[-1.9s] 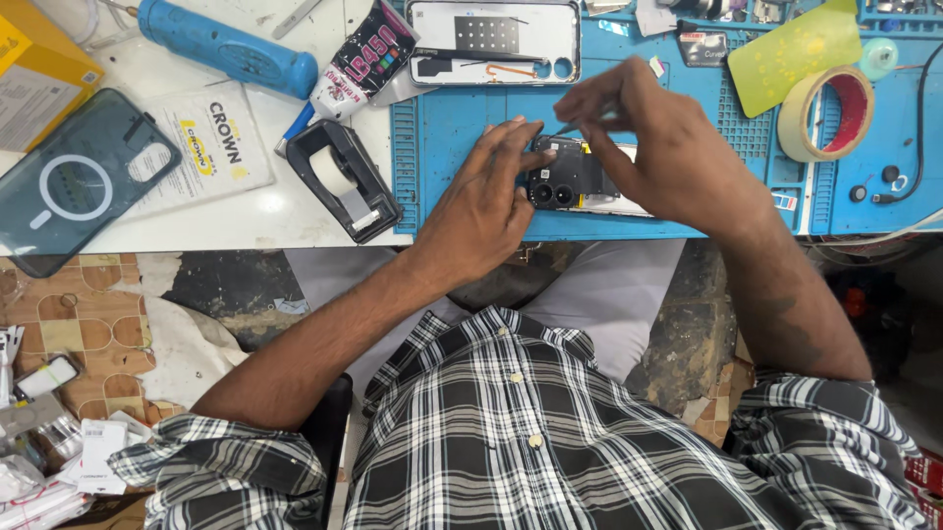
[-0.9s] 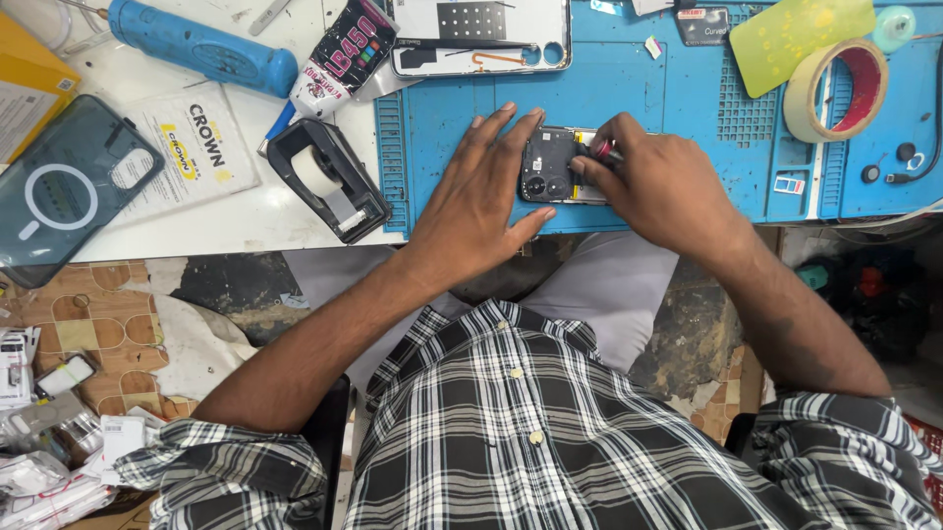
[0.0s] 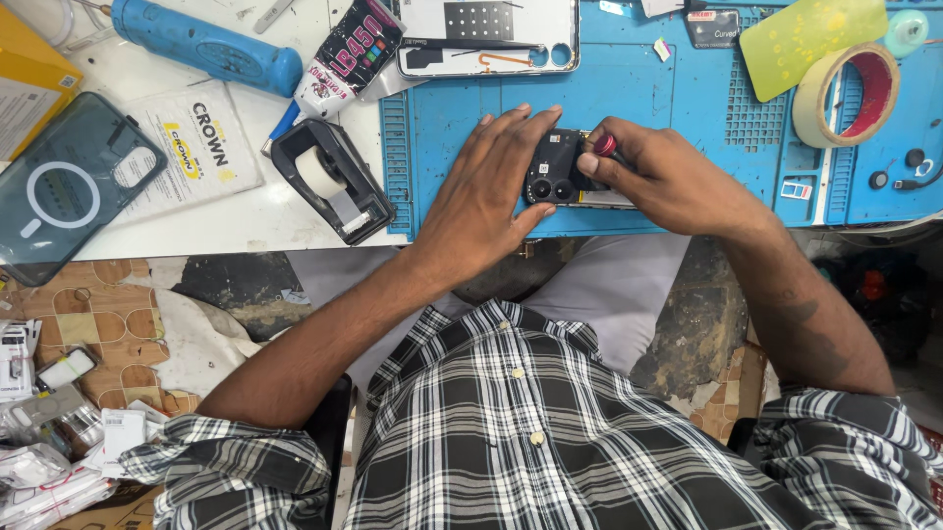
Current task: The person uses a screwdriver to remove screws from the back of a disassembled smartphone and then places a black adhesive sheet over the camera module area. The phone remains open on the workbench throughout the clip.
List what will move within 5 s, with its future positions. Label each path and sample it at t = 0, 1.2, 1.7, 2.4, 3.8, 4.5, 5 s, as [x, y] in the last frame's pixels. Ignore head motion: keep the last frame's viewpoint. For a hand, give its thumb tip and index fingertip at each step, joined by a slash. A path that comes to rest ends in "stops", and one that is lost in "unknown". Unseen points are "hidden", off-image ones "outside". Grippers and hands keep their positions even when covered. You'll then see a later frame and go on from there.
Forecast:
silver screwdriver with red cap: [598, 143] [574, 154] [703, 88] [604, 194] hidden hidden [733, 120]
left hand: [555, 216]/[552, 112] [548, 234]/[555, 131] [556, 225]/[556, 130] [556, 232]/[557, 132] [551, 225]/[561, 132] [557, 230]/[560, 133] [555, 230]/[553, 140]
right hand: [583, 161]/[599, 163] [561, 171]/[584, 173] [697, 93]/[690, 66] [583, 208]/[612, 184] [575, 261]/[580, 256] [583, 233]/[587, 206] [708, 130]/[772, 110]

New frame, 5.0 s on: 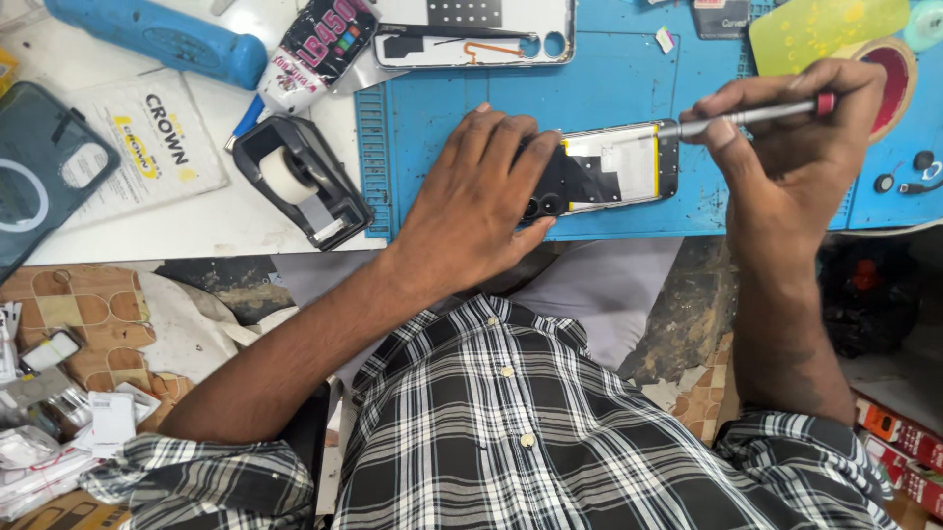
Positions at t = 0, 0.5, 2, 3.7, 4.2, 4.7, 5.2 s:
silver screwdriver with red cap: [740, 119] [740, 72] [705, 71] stops
white phone back cover: [474, 26] [474, 26] [467, 13] outside [826, 210] [692, 292] [657, 270]
left hand: [547, 228]/[546, 134] [536, 223]/[520, 138] [533, 210]/[505, 129] [548, 171]/[512, 86] [677, 249]/[700, 142] [644, 317]/[655, 283] [585, 289]/[595, 253]
right hand: [712, 127]/[782, 109] [714, 84]/[797, 44] [553, 77]/[559, 42] outside [733, 250]/outside [656, 338]/[769, 233] [678, 261]/[700, 231]

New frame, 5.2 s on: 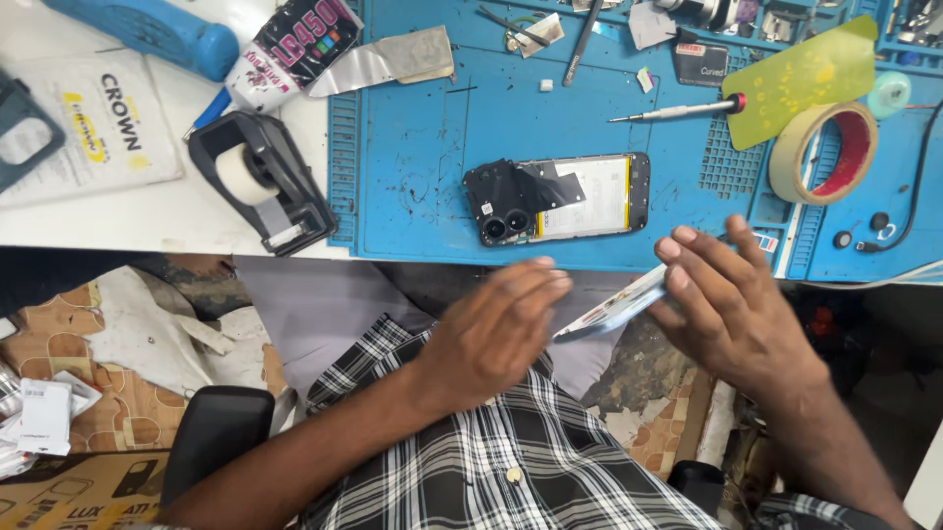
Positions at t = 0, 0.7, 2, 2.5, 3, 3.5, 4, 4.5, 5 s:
white phone back cover: [622, 305] [627, 314] [594, 316] [591, 307] [591, 305] [592, 309] [594, 316] [597, 319] [583, 321]
left hand: [551, 316]/[564, 282] [521, 340]/[525, 304] [506, 347]/[517, 336] [515, 338]/[509, 330] [515, 336]/[511, 329] [511, 346]/[514, 339] [508, 352]/[510, 345] [512, 354]/[515, 346] [498, 359]/[506, 351]
right hand: [646, 296]/[666, 269] [648, 343]/[630, 328] [588, 312]/[571, 293] [577, 295]/[587, 276] [581, 293]/[587, 264] [595, 307]/[580, 280] [584, 304]/[582, 281] [595, 306]/[589, 280] [593, 307]/[582, 281]

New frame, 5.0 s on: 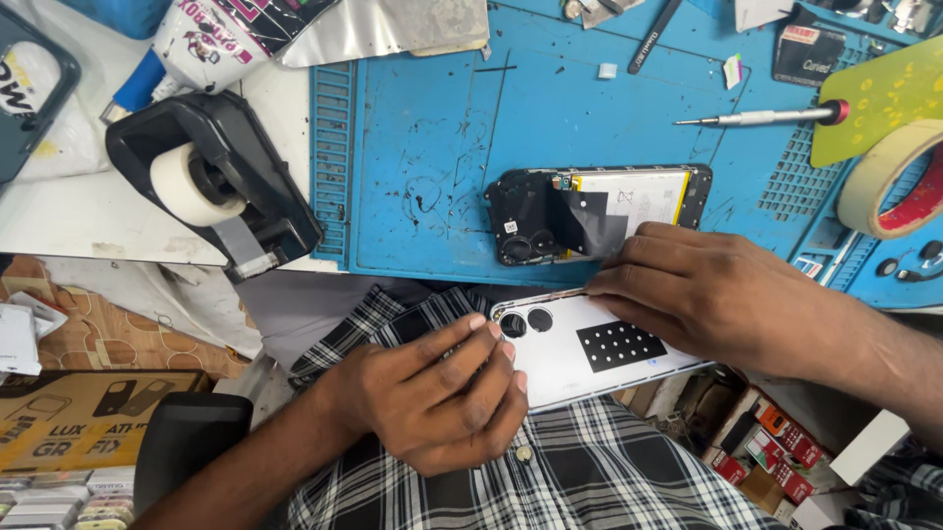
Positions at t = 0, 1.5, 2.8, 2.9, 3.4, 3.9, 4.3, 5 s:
white phone back cover: [604, 344] [614, 311] [614, 314] [614, 312] [619, 307] [622, 306] stops
left hand: [506, 383]/[517, 378] [526, 338]/[523, 336] [527, 343]/[524, 339] [526, 340]/[525, 336] [522, 334]/[522, 332] [525, 334]/[525, 333] [525, 332]/[525, 330] [531, 328]/[529, 326]
right hand: [613, 322]/[604, 290] [636, 285]/[608, 263] [654, 296]/[582, 262] [657, 291]/[582, 260] [661, 277]/[573, 259] [663, 275]/[580, 261] [662, 280]/[593, 262] [661, 274]/[589, 262]

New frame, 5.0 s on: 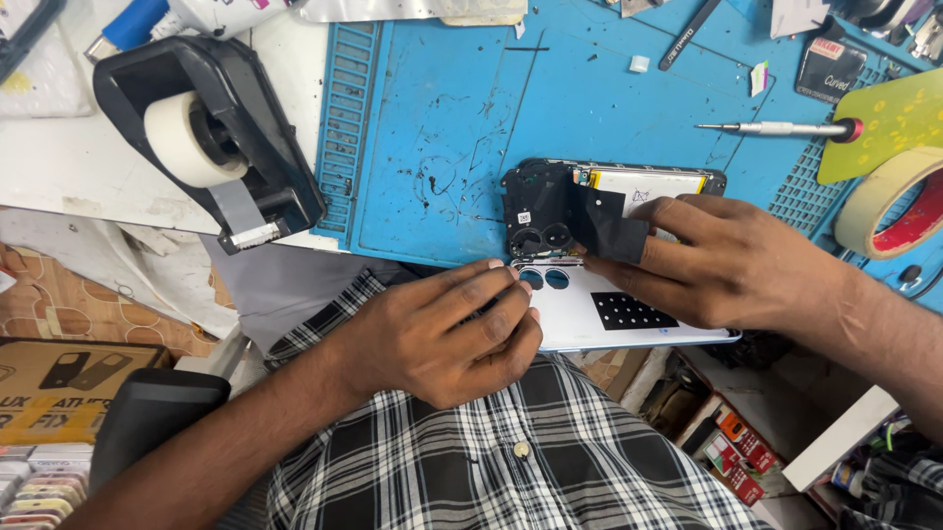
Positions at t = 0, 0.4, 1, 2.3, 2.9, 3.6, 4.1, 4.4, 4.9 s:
white phone back cover: [625, 303] [626, 301] [627, 302] [617, 309] [622, 306] [619, 310] [625, 314] [625, 330] [625, 322]
left hand: [529, 324]/[528, 322] [530, 326]/[530, 323] [538, 330]/[538, 324] [528, 290]/[529, 263] [535, 285]/[534, 262] [534, 286]/[540, 259] [531, 298]/[544, 267] [533, 309]/[533, 291] [531, 307]/[532, 285]
right hand: [658, 279]/[589, 262] [660, 280]/[587, 256] [679, 266]/[603, 261] [652, 263]/[596, 254] [650, 272]/[586, 255] [653, 271]/[591, 256] [617, 305]/[605, 266] [606, 316]/[597, 288] [612, 299]/[606, 269]

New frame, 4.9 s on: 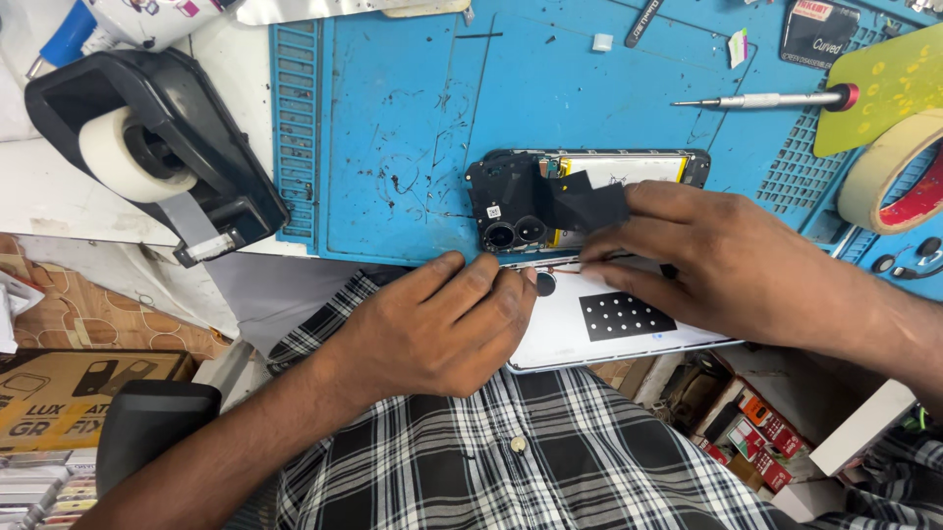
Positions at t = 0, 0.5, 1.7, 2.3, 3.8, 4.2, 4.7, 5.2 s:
white phone back cover: [616, 312] [607, 327] [607, 302] [607, 302] [612, 299] [616, 296] stops
left hand: [518, 301]/[517, 279] [519, 315]/[523, 286] [531, 283]/[540, 247] [529, 284]/[540, 242] [523, 286]/[526, 258] [526, 283]/[525, 259] stops
right hand: [604, 288]/[596, 259] [586, 307]/[576, 272] [582, 249]/[616, 185] [616, 279]/[616, 258] [644, 246]/[578, 245] [665, 222]/[588, 255] [675, 259]/[598, 258] [644, 271]/[581, 242]

